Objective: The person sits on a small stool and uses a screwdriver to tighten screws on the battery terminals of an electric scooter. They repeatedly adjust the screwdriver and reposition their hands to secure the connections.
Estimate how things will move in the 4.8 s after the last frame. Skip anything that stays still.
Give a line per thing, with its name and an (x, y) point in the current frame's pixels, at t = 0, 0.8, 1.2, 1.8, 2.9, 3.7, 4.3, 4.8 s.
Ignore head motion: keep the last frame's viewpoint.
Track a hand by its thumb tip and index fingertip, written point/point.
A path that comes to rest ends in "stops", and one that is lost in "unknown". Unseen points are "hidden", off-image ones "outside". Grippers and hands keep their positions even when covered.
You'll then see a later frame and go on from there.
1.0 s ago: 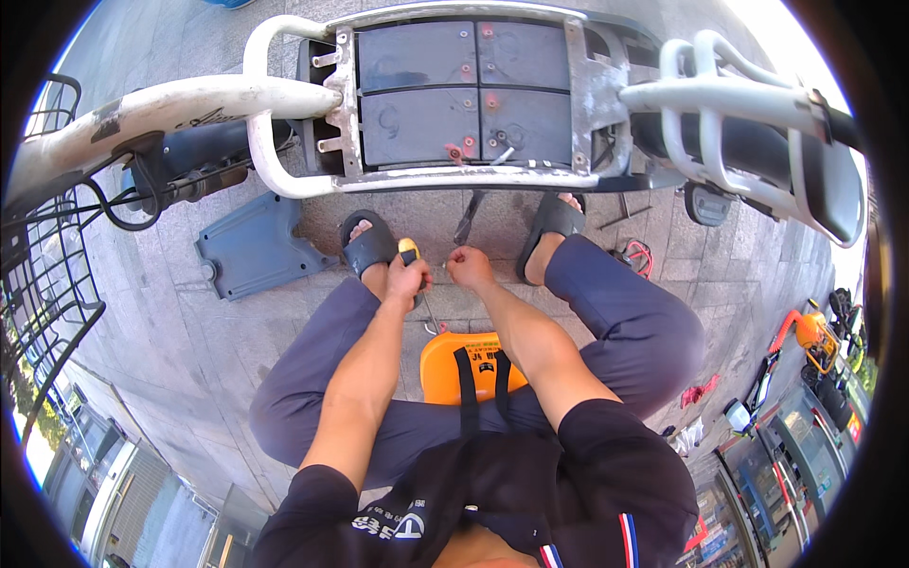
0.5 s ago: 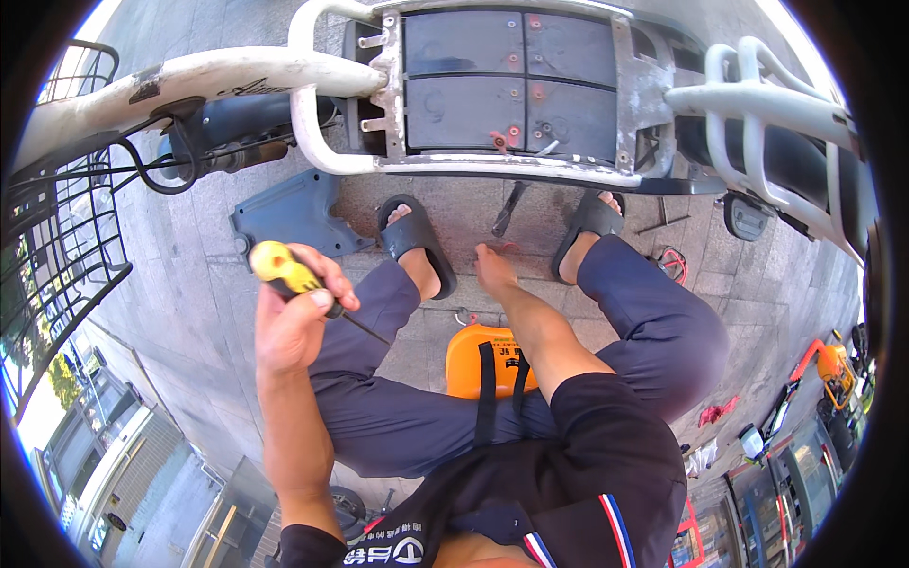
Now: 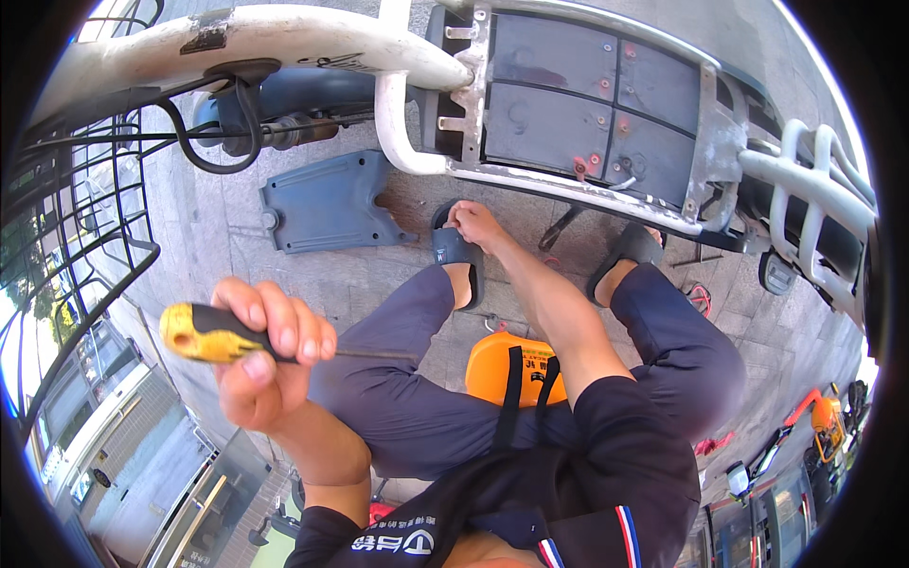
yellow and black screwdriver: (256, 341) (274, 310) (288, 304) (380, 449) (635, 368) (627, 378) (620, 404) (621, 407)
left hand: (260, 364)/(250, 318) (289, 343)/(274, 296) (309, 338)/(293, 287) (390, 447)/(384, 426) (614, 394)/(639, 366) (609, 394)/(619, 374) (598, 426)/(612, 411) (594, 426)/(606, 415)
right hand: (454, 216)/(451, 219) (417, 204)/(418, 199) (460, 211)/(451, 210) (539, 216)/(534, 200) (660, 91)/(660, 82) (612, 51)/(610, 53) (594, 50)/(599, 48) (595, 53)/(601, 50)

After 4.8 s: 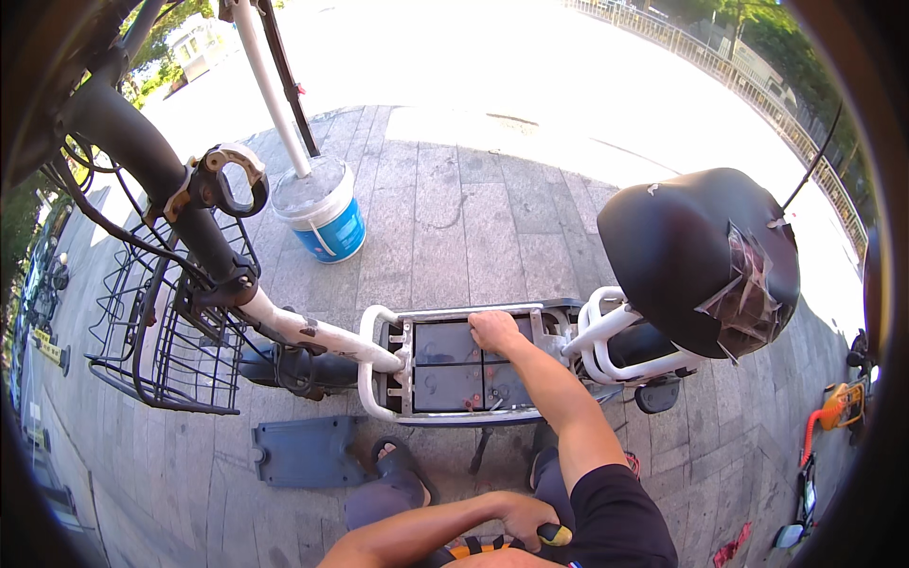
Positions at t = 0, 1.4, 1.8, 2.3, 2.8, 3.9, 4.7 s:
left hand: (529, 551)/(538, 543) (551, 545)/(549, 538) stops
right hand: (473, 332)/(478, 329) (474, 324)/(477, 321) (473, 315)/(469, 313) (482, 324)/(474, 323) (485, 339)/(484, 335) (476, 355)/(480, 352) (479, 354)/(481, 352)

